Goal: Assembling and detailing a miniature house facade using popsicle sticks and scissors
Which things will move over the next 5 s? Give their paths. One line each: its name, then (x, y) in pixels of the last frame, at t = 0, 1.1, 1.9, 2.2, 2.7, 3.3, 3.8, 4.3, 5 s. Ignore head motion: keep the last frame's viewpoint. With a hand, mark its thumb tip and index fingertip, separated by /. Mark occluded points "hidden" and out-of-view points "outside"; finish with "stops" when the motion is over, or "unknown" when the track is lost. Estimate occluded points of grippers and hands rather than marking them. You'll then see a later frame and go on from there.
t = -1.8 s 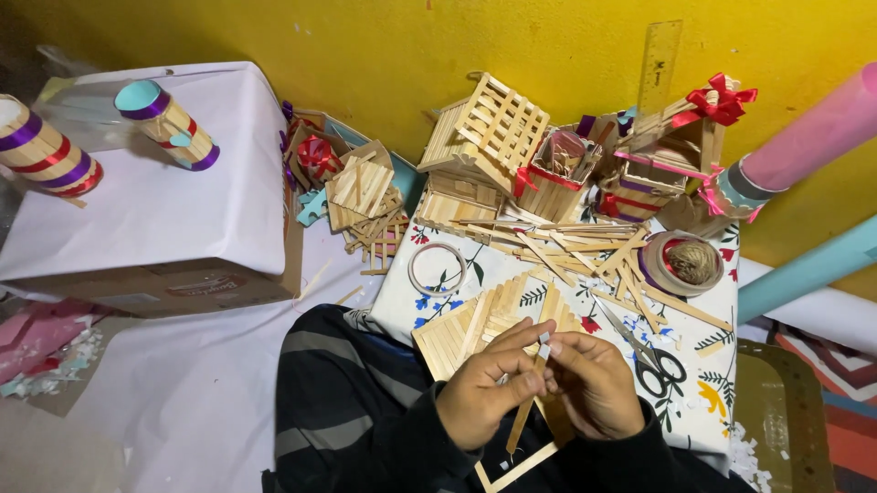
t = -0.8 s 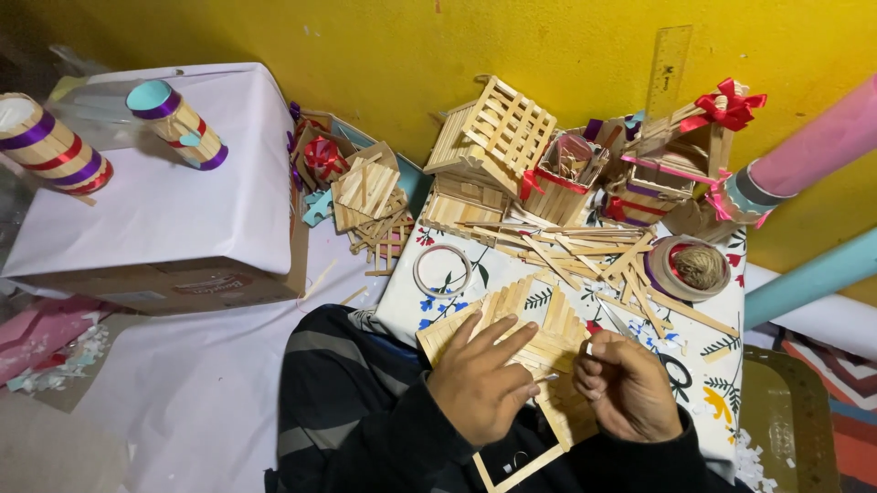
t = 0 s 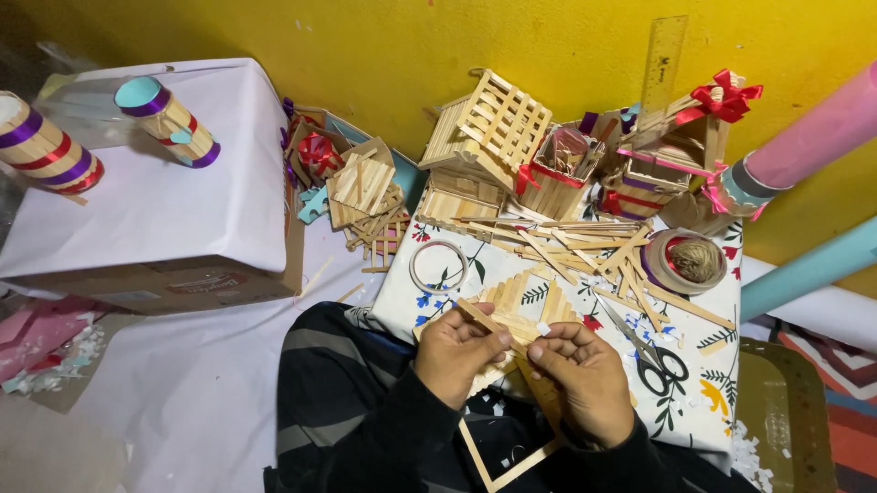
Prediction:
wooden popsicle stick: (493, 326) (489, 331) (489, 331) (488, 331) (490, 336) (501, 341) (500, 342) (495, 345) (518, 345)
left hand: (502, 339)/(493, 312) (508, 338)/(514, 335) (512, 341)/(520, 338) (503, 338)/(509, 343) (508, 340)/(511, 361) (518, 357)/(518, 366) (465, 303)/(490, 292) (467, 301)/(473, 317) (479, 324)/(472, 330)
right hand: (541, 352)/(543, 334) (532, 351)/(525, 354) (535, 354)/(540, 366) (546, 349)/(522, 341) (522, 369)/(527, 358) (517, 378)/(519, 382) (522, 382)/(520, 404) (516, 380)/(518, 387) (561, 351)/(558, 385)

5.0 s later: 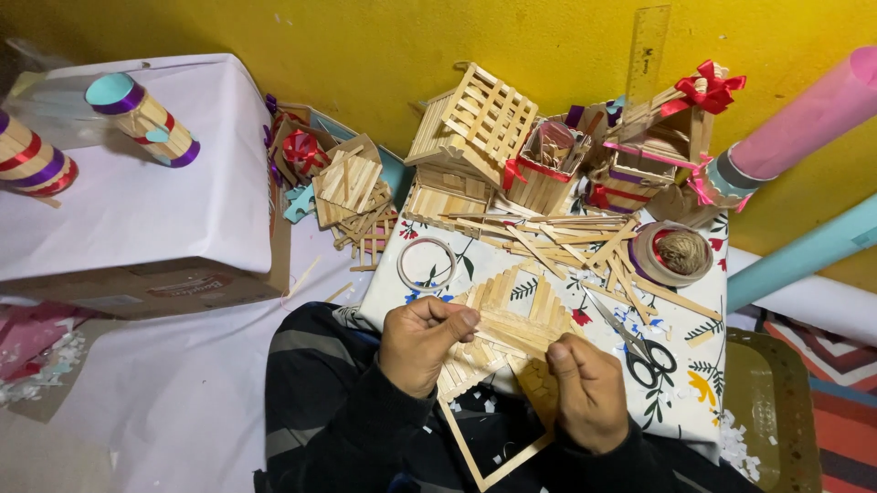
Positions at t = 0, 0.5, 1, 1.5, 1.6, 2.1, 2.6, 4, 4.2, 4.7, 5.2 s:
wooden popsicle stick: (510, 340) (553, 349) (522, 356) (531, 375) (532, 372) (532, 357) (530, 362) (518, 354) (517, 351) (516, 346) (534, 360)
left hand: (471, 320)/(464, 326) (506, 374)/(514, 368) (527, 373)/(532, 342) (536, 385)/(545, 374) (534, 381)/(543, 375) (533, 376)/(535, 362) (535, 375)/(535, 361) (521, 357)/(518, 348) (514, 365)/(519, 344) (502, 347)/(502, 319) (525, 373)/(532, 350)
right hand: (553, 345)/(551, 378) (625, 319)/(586, 337) (552, 354)/(539, 353) (558, 366)/(549, 361) (561, 358)/(546, 357) (547, 361)/(544, 341) (549, 364)/(542, 354) (651, 301)/(654, 338) (637, 323)/(638, 296) (540, 373)/(533, 365) (551, 359)/(550, 345)

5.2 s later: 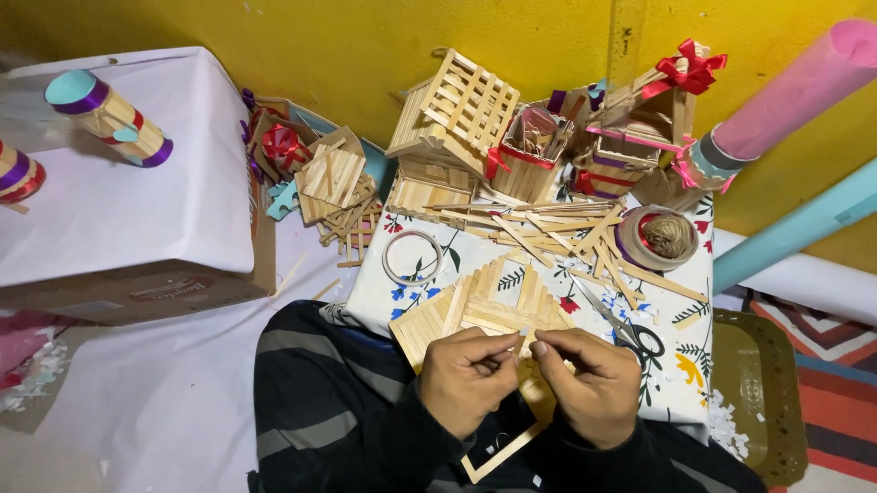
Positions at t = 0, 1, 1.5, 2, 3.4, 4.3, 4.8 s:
wooden popsicle stick: (522, 351) (528, 348) (528, 348) (519, 371) (499, 309) stops
left hand: (513, 364)/(520, 341) (513, 361)/(526, 337) (514, 365)/(524, 339) (519, 362)/(521, 338) (477, 302)/(475, 295) (471, 312)/(471, 296) (472, 315)/(473, 300)
right hand: (539, 350)/(538, 335) (537, 348)/(531, 335) (535, 348)/(533, 338) (587, 313)/(582, 309) (533, 336)/(519, 322) (528, 314)/(520, 314) (528, 318)/(520, 318)

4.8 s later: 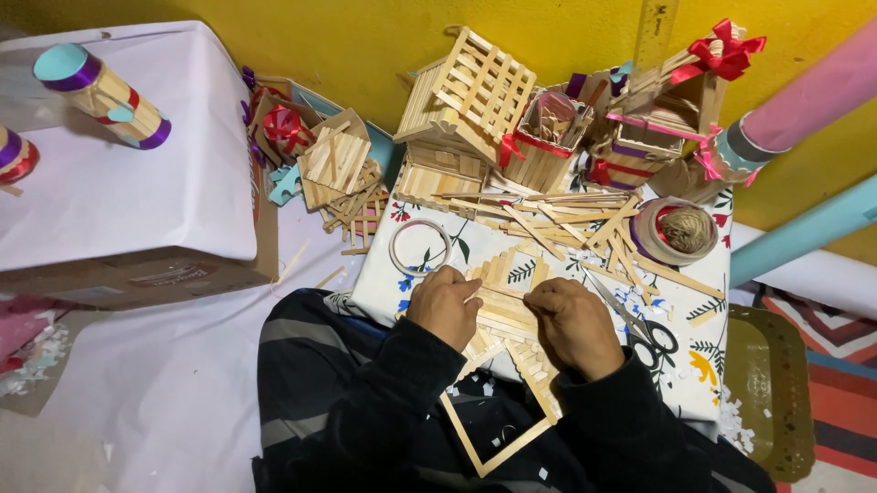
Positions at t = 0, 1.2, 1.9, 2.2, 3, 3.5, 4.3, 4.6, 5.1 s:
wooden popsicle stick: (503, 292) (522, 301) (517, 301) (520, 302) (525, 296) (525, 296) hidden hidden hidden
black-handled scissors: (634, 325) (634, 325) (634, 325) (634, 325) (634, 325) (634, 325) (665, 321) (695, 301) (667, 327)
thin roll of white tape: (419, 248) (419, 248) (419, 248) (419, 248) (419, 248) (419, 248) (445, 238) (472, 268) (553, 304)
left hand: (476, 304)/(477, 288) (483, 301)/(475, 307) (476, 309)/(486, 294) (489, 313)/(498, 283) (478, 323)/(487, 304) (472, 309)/(486, 295) (444, 268)/(449, 249) (472, 302)/(471, 275) (528, 346)/(547, 335)
right hand: (535, 307)/(525, 307) (578, 322)/(564, 294) (549, 329)/(549, 311) (543, 331)/(545, 310) (566, 347)/(569, 298) (569, 345)/(568, 318) (649, 346)/(655, 321) (659, 321)/(667, 327) (584, 341)/(582, 314)

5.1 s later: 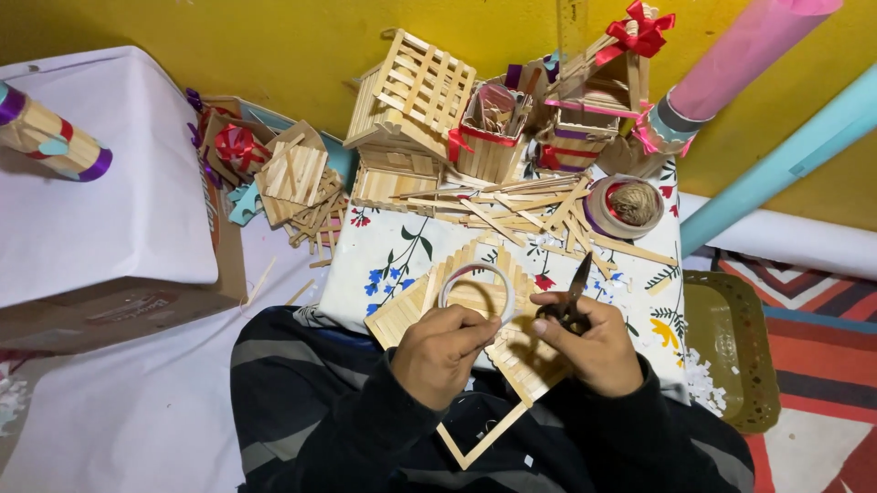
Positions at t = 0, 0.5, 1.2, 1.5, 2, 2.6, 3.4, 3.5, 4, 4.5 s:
black-handled scissors: (570, 301) (579, 308) (563, 299) (537, 295) (557, 297) (510, 341) (507, 337) (506, 336) (514, 329) (493, 335)
thin roll of white tape: (477, 294) (471, 295) (417, 273) (412, 275) (412, 275) (430, 280) (432, 286) (432, 286) (423, 281) (423, 281)
left hand: (482, 340)/(498, 328) (487, 331)/(495, 320) (439, 295)/(434, 284) (437, 295)/(430, 283) (434, 291)/(433, 283) (441, 309)/(440, 295) (446, 314)/(446, 300) (445, 313)/(444, 299) (435, 311)/(431, 295) (436, 310)/(434, 295)
right hand: (538, 329)/(535, 304) (538, 322)/(534, 322) (581, 318)/(578, 326) (547, 320)/(530, 283) (539, 332)/(530, 283) (504, 382)/(488, 329) (501, 377)/(493, 330) (503, 375)/(496, 328) (507, 367)/(508, 317) (495, 381)/(495, 331)

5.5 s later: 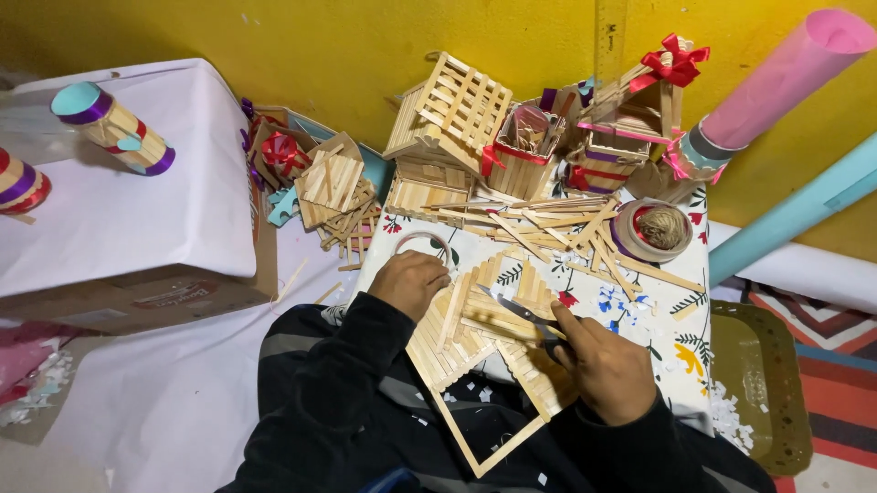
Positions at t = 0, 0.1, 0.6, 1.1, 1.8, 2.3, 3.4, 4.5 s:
black-handled scissors: (536, 320) (535, 320) (553, 322) (565, 316) (625, 305) (629, 321) (620, 322) hidden
left hand: (445, 278)/(444, 272) (442, 267)/(449, 256) (455, 289)/(461, 280) (510, 340)/(513, 339) (424, 297)/(426, 281) (418, 298)/(418, 280) (450, 305)/(451, 304) (588, 248)/(583, 231)
right hand: (559, 349)/(561, 301) (562, 348)/(562, 302) (573, 351)/(590, 330) (574, 347)/(586, 346) (657, 333)/(660, 326) (664, 346)/(665, 346) (612, 325)/(602, 307) (619, 322)/(627, 303)

